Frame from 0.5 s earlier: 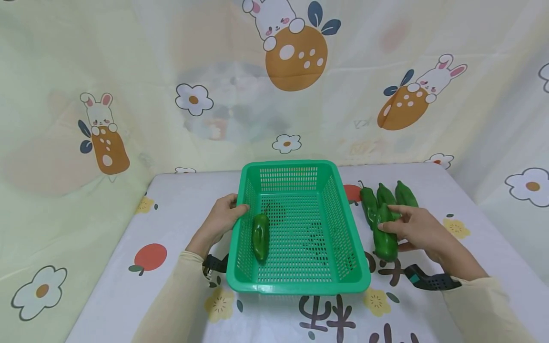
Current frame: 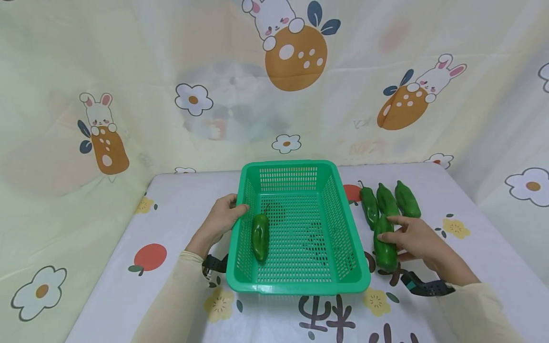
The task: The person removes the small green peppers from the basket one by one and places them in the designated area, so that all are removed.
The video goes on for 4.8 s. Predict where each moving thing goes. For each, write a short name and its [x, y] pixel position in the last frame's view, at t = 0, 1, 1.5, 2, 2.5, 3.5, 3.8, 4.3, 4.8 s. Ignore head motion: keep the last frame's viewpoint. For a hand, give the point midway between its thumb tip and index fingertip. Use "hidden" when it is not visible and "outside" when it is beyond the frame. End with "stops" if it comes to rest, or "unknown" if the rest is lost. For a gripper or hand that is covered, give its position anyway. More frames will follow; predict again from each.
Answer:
small green pepper: [261, 237] [261, 237] [261, 237] [261, 237] [261, 237] [262, 241] [262, 243] [266, 243] [273, 239]
right hand: [390, 226] [388, 235] [390, 233] [372, 205] [309, 198] [271, 227] [269, 230] [269, 229] [276, 224]

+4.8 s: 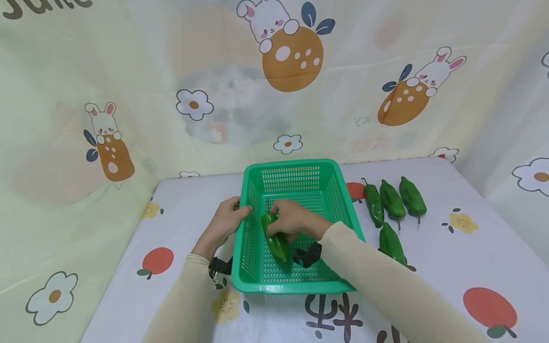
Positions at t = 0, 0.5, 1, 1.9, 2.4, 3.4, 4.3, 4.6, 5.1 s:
small green pepper: [276, 239] [294, 231] [311, 232] [342, 229] [360, 230] [405, 236] [418, 246] [415, 248] [412, 250]
right hand: [278, 224] [295, 217] [312, 213] [343, 208] [361, 207] [408, 217] [420, 228] [419, 229] [415, 231]

